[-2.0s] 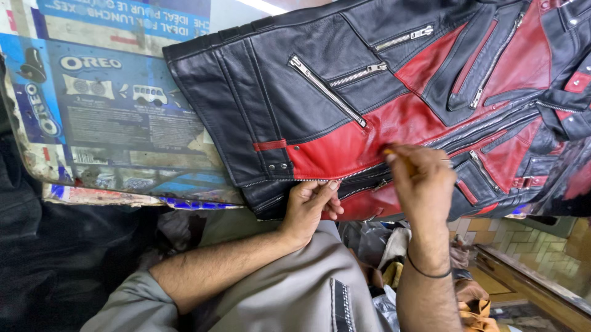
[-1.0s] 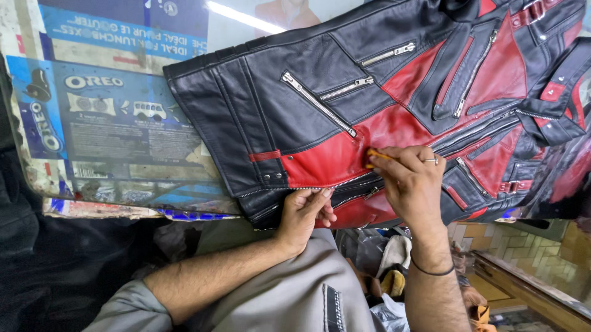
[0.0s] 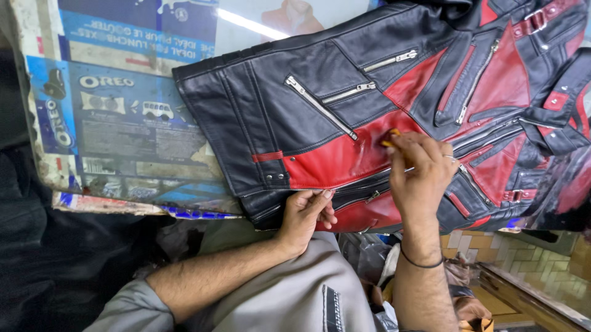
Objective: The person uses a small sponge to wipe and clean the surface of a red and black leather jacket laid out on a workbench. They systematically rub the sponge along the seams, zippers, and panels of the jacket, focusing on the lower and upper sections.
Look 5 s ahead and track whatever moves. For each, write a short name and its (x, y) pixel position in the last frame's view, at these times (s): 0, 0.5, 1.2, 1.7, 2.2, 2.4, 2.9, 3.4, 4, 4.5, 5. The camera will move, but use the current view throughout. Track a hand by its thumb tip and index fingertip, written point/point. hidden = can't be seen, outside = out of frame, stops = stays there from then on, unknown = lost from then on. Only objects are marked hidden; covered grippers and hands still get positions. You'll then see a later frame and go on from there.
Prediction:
red-stained yellow sponge: (390, 139) (389, 150) (375, 158) (362, 154) (357, 151) (363, 155) (372, 159) (373, 159) (378, 159) (343, 163) (351, 167)
right hand: (391, 146)/(393, 137) (381, 151)/(390, 143) (363, 151)/(374, 146) (352, 143)/(362, 152) (350, 142)/(359, 148) (354, 142)/(362, 150) (365, 152)/(374, 158) (365, 147)/(374, 152) (370, 148)/(378, 149) (351, 173)/(351, 164) (359, 173)/(358, 168)

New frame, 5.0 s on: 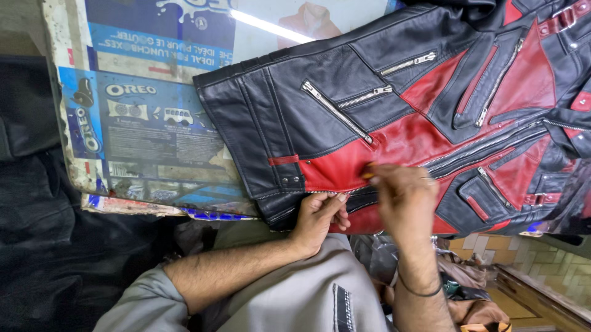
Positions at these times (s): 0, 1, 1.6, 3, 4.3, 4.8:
red-stained yellow sponge: (368, 172) (379, 171) (403, 145) (500, 231) outside (554, 197)
red and black leather jacket: (416, 126) (416, 127) (429, 134) (420, 139) (365, 119) (444, 134)
left hand: (341, 197)/(345, 205) (338, 198)/(342, 204) (337, 200)/(341, 205) (321, 199)/(323, 198) (276, 187)/(281, 187) (328, 185)/(328, 184)
right hand: (376, 177)/(374, 173) (390, 178)/(386, 179) (404, 151)/(408, 148) (500, 234)/(510, 217) (586, 198)/outside (530, 161)/(536, 157)

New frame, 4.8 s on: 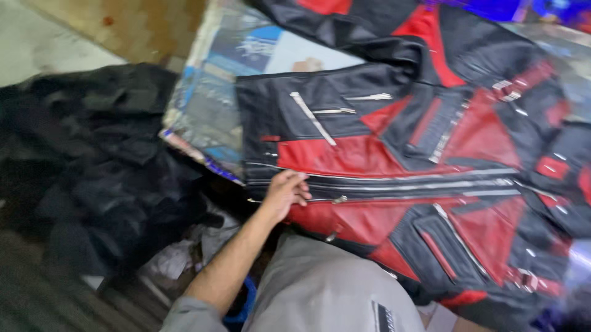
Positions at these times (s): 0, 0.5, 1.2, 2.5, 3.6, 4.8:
red-stained yellow sponge: (573, 268) (470, 226) (332, 195) (290, 153) (276, 133) (278, 136)
red and black leather jacket: (406, 157) (368, 129) (341, 126) (332, 115) (313, 104) (307, 103)
left hand: (300, 176)/(303, 179) (303, 182)/(307, 187) (261, 147)/(265, 120) (293, 94)/(304, 54) (291, 83)/(297, 48) (290, 87)/(295, 49)
right hand: (551, 232)/(556, 227) (452, 230)/(461, 225) (335, 205)/(344, 197) (283, 156)/(299, 150) (276, 144)/(276, 131) (276, 145)/(276, 133)

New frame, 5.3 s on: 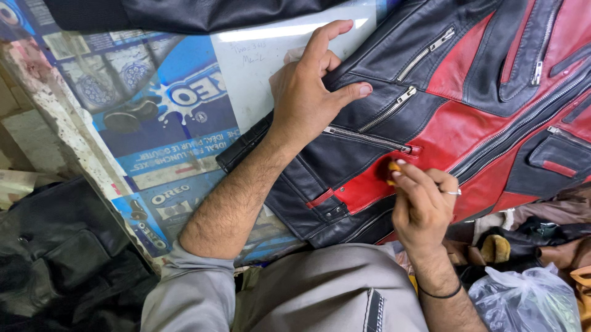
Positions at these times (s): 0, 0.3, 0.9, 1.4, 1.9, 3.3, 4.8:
red-stained yellow sponge: (391, 172) (383, 165) (389, 166) (361, 186) (381, 194) (393, 183) (383, 190)
red and black leather jacket: (452, 122) (450, 121) (448, 122) (449, 122) (453, 129) (436, 138) (437, 134)
left hand: (371, 92)/(349, 24) (371, 91)/(347, 24) (370, 93)/(347, 27) (369, 93)/(346, 28) (365, 91)/(356, 41) (358, 232)/(348, 179) (341, 211)/(336, 198)
right hand: (397, 180)/(394, 173) (390, 175)/(386, 169) (394, 176)/(394, 169) (374, 193)/(371, 186) (385, 204)/(390, 196) (382, 179)/(390, 186) (375, 184)/(385, 192)

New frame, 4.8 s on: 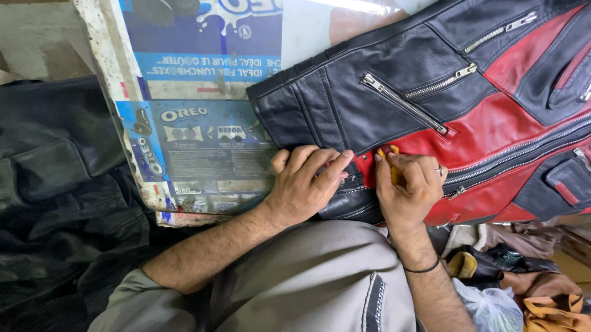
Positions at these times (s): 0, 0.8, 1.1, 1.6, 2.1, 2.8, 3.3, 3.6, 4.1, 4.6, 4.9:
red-stained yellow sponge: (391, 162) (414, 170) (417, 173) (398, 166) (390, 160) (388, 169) (414, 175) (404, 171) (403, 176) stops
red and black leather jacket: (466, 111) (480, 109) (488, 112) (477, 118) (474, 118) (477, 122) (485, 115) (483, 116) (489, 121) (493, 122) (496, 121)
left hand: (344, 174)/(350, 151) (304, 189)/(275, 147) (323, 195)/(318, 157) (310, 178)/(325, 162) (294, 187)/(328, 160) (292, 190)/(328, 160) (346, 188)/(336, 156) (354, 177)/(340, 151) (359, 176)/(351, 148) (366, 174)/(359, 148) (368, 175)/(362, 150)
right hand: (383, 156)/(392, 164) (408, 166)/(425, 168) (408, 176)/(427, 168) (389, 166)/(405, 162) (381, 160)/(393, 160) (379, 167)/(391, 168) (408, 182)/(427, 166) (413, 176)/(412, 159) (418, 178)/(405, 168) (420, 173)/(401, 167) (417, 173)/(398, 167)

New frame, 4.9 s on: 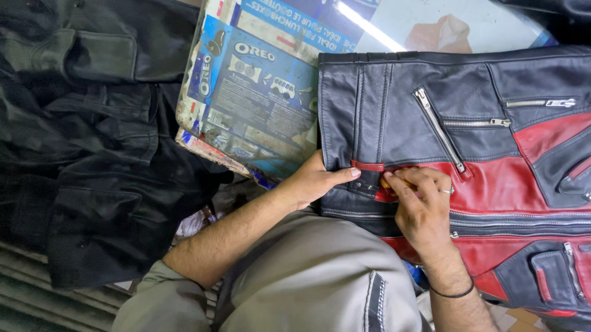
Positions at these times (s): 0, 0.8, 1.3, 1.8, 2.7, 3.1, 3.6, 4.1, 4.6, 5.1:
red-stained yellow sponge: (387, 183) (392, 181) (392, 184) (389, 183) (381, 182) (380, 181) (374, 181) (380, 179) (388, 177) (395, 173)
red and black leather jacket: (484, 173) (481, 170) (476, 165) (474, 152) (468, 147) stops
left hand: (357, 174)/(361, 153) (354, 174)/(358, 152) (350, 176)/(350, 143) (346, 173)/(349, 148) (342, 172)/(347, 150) stops
right hand: (401, 188)/(388, 173) (407, 190)/(394, 174) (383, 187)/(408, 169) (383, 181)/(400, 173) (374, 173)/(386, 168) (373, 174)/(385, 169) (369, 172)/(381, 168) (372, 172)/(383, 167) (381, 169)/(391, 164) (387, 165)/(399, 163)

